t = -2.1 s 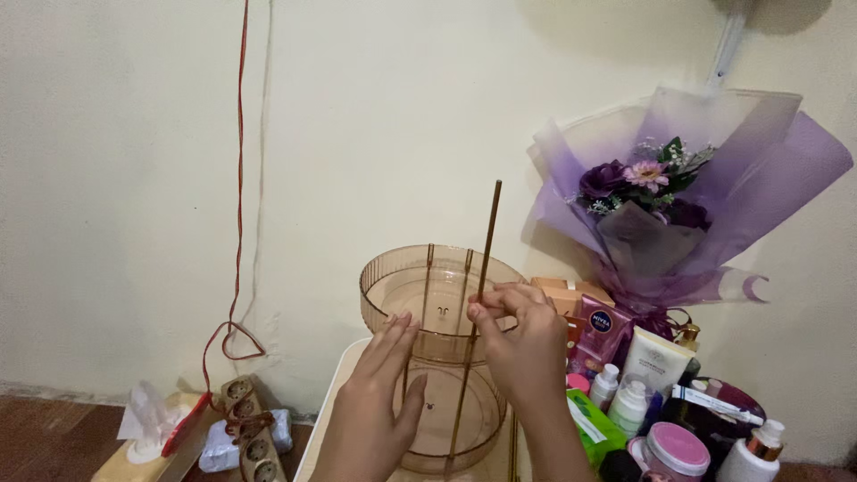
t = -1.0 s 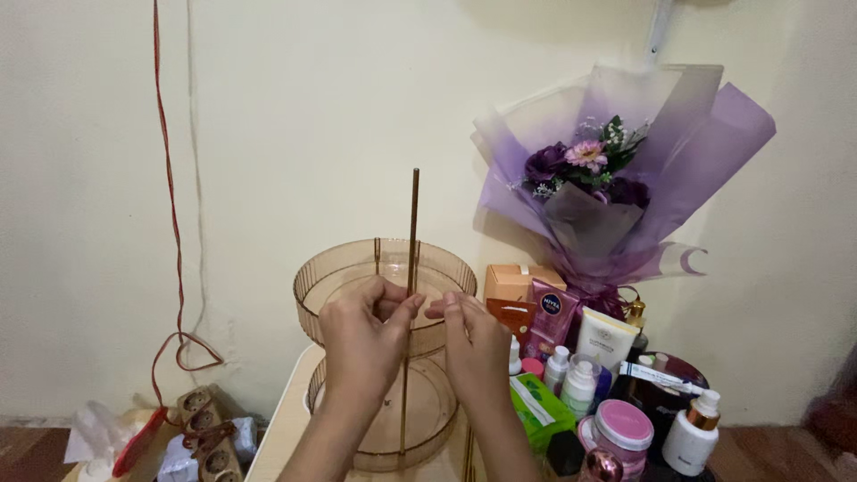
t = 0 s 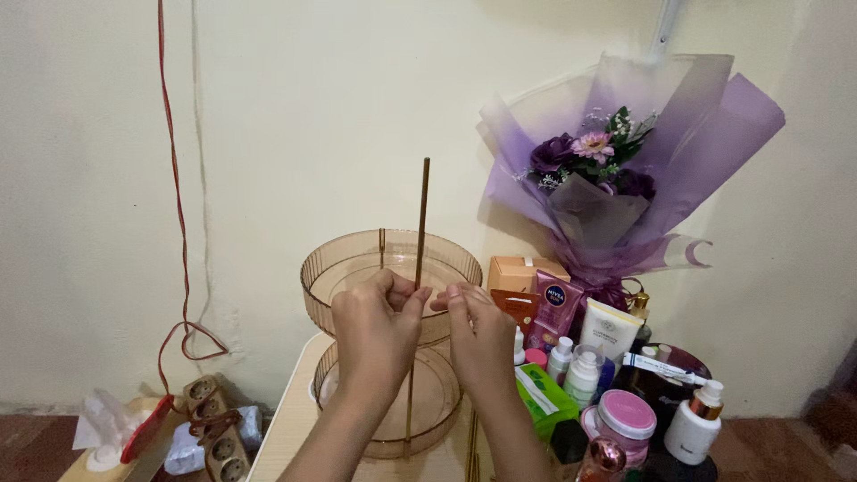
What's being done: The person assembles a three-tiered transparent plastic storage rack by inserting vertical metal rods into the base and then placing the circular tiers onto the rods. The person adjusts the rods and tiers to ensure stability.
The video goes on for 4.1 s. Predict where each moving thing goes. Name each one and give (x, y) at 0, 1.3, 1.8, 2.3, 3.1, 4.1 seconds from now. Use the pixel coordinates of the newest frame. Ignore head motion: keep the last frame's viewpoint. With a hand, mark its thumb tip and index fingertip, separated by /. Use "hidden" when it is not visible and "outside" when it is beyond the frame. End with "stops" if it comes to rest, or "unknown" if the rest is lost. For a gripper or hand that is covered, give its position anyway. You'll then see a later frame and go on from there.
tiered transparent plastic rack: (391, 340) (379, 330) (372, 329) (382, 330) (371, 332) (370, 334)
straight gold metal rod: (420, 233) (399, 224) (406, 225) (413, 229) (455, 228) (455, 228)
straight gold metal rod: hidden hidden hidden hidden (471, 439) (477, 377)
left hand: (419, 291)/(414, 297) (362, 329)/(364, 301) (370, 336)/(371, 297) (356, 343)/(351, 294) (355, 353)/(346, 303) (359, 370)/(348, 308)
right hand: (455, 289)/(443, 306) (395, 288)/(397, 289) (400, 274)/(411, 270) (414, 289)/(410, 274) (466, 445)/(487, 420) (462, 368)/(488, 379)

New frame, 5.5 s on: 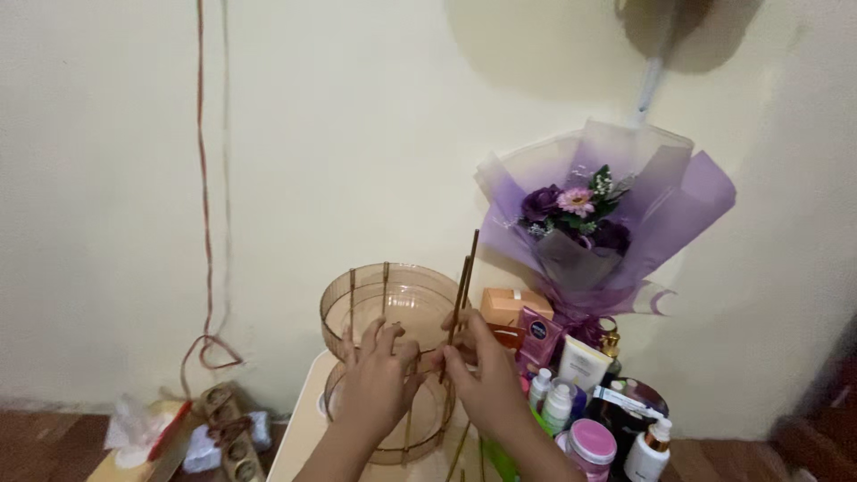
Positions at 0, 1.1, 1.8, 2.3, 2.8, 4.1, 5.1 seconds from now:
straight gold metal rod: (457, 311) (455, 299) (452, 326) (422, 358) (450, 321) (416, 306) (384, 304)
left hand: (420, 379)/(416, 351) (400, 398)/(400, 348) (396, 409)/(407, 339) (375, 424)/(385, 352) (366, 426)/(386, 355) (374, 423)/(388, 354) (351, 383)/(362, 344)
right hand: (447, 348)/(447, 322) (438, 318)/(438, 301) (435, 343)/(432, 335) (421, 371)/(421, 358) (434, 348)/(436, 338) (408, 323)/(414, 322) (472, 386)/(449, 334)

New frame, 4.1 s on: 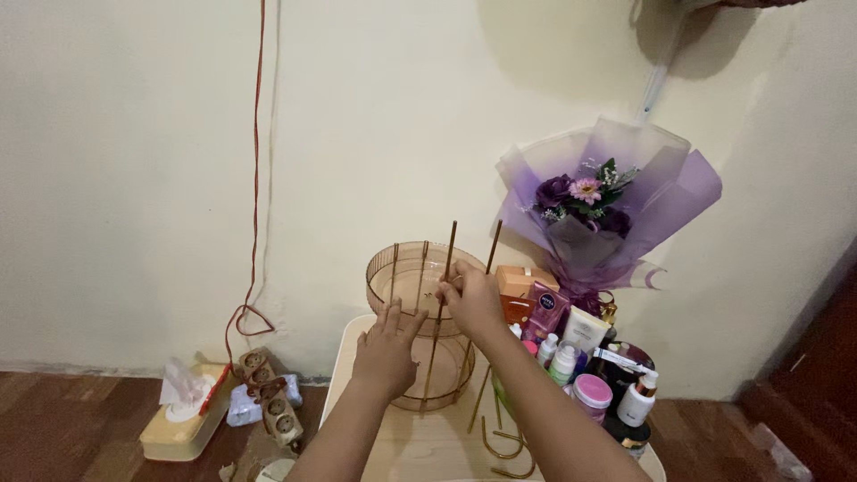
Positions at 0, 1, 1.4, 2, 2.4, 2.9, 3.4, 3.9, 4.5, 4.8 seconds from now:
straight gold metal rod: (490, 261) (490, 261) (490, 261) (490, 261) (490, 261) (490, 261) (490, 261) (482, 272) (471, 286) (496, 218)
straight gold metal rod: (447, 270) (420, 268) (427, 264) (426, 264) (427, 265) (432, 265) (423, 266) stops
left hand: (413, 365)/(423, 310) (393, 333)/(401, 302) (429, 299)/(417, 302) (427, 303)/(416, 311) (425, 307)/(419, 307) (423, 311)/(414, 290) (406, 337)/(407, 309) (407, 337)/(407, 307) (401, 336)/(404, 307) (391, 332)/(391, 302)
right hand: (442, 284)/(447, 283) (493, 337)/(474, 295) (497, 349)/(476, 301) (492, 350)/(477, 303) (490, 351)/(475, 304) (487, 351)/(480, 303) (500, 276)/(505, 234) (473, 271)/(451, 208) (453, 265)/(434, 210) (472, 281)/(478, 212)

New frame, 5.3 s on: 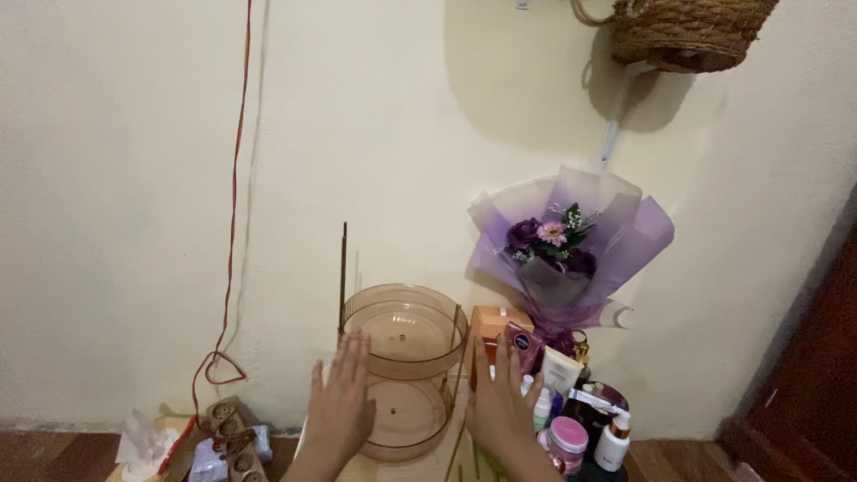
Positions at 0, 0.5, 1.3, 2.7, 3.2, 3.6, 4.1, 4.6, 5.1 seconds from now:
left hand: (369, 403)/(363, 335) (382, 400)/(393, 345) (356, 400)/(388, 343) (382, 395)/(383, 339) (432, 389)/(430, 356) (369, 361)/(365, 319) (394, 383)/(406, 333) (402, 386)/(405, 335) (399, 390)/(404, 336)
right hand: (475, 399)/(484, 338) (482, 426)/(499, 364) (494, 443)/(503, 377) (415, 407)/(423, 349) (442, 388)/(470, 346) (495, 432)/(501, 378) (464, 470)/(462, 453) (450, 470)/(448, 469) (462, 457)/(461, 460)

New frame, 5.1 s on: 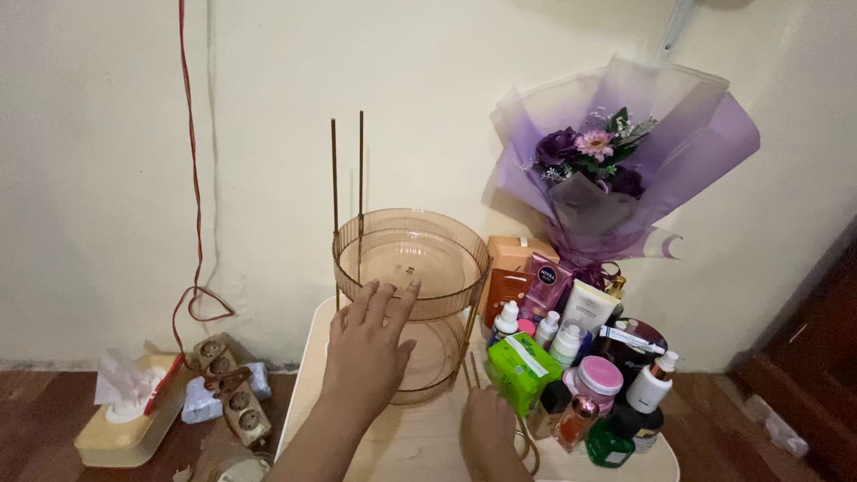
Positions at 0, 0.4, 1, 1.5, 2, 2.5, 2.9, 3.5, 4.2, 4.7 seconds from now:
straight gold metal rod: (475, 372) (470, 379) (482, 408) (482, 408) (482, 408) (482, 408) (482, 408) (482, 408) (483, 400) (490, 395)
U-shaped gold metal handle: (533, 458) (533, 458) (512, 454) (487, 449) (435, 456) (449, 462) stops
U-shaped gold metal handle: (524, 445) (524, 445) (524, 445) (524, 445) (524, 445) (525, 449) (462, 416) (421, 431) stops
left hand: (412, 344)/(416, 281) (411, 347)/(416, 278) (408, 353)/(418, 279) (402, 355)/(411, 283) (399, 356)/(410, 283) (386, 358)/(396, 280) (382, 354)/(393, 284) (378, 358)/(391, 284) (379, 363)/(388, 286) (378, 367)/(388, 286)
right hand: (477, 407)/(476, 411) (472, 407)/(479, 405) (502, 455)/(505, 452) (484, 434)/(487, 430) (446, 453)/(448, 451) outside (465, 458)/(463, 455) (424, 434)/(438, 390) (480, 435)/(486, 425) (479, 432)/(487, 424)

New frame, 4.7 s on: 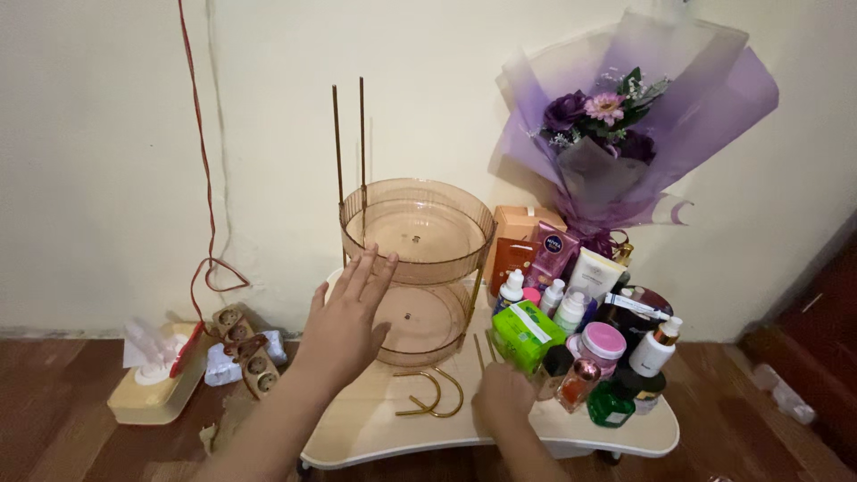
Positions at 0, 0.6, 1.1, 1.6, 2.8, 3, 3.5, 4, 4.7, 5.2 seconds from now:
tiered transparent plastic rack: (415, 270) (415, 273) (413, 271) (406, 270) (409, 290) (409, 284) (414, 276) stops
straight gold metal rod: (491, 353) (517, 309) (524, 207) (478, 212) (508, 170) (501, 166) (492, 181) (491, 183) (471, 182) (462, 191)
left hand: (385, 329)/(393, 251) (385, 324)/(394, 256) (379, 309)/(376, 250) (429, 310)/(436, 269) (397, 301)/(398, 255) (398, 306)/(396, 263) (385, 307)/(382, 250) (381, 308)/(379, 250) (373, 309)/(376, 247) (374, 310)/(378, 247)
right hand: (485, 393)/(493, 386) (529, 305)/(520, 316) (509, 260)/(504, 256) (484, 271)/(487, 255) (485, 219)/(490, 205) (479, 219)/(484, 208) (472, 230)/(479, 218) (470, 235)/(479, 219) (456, 245)/(452, 241) (449, 252)/(454, 241)

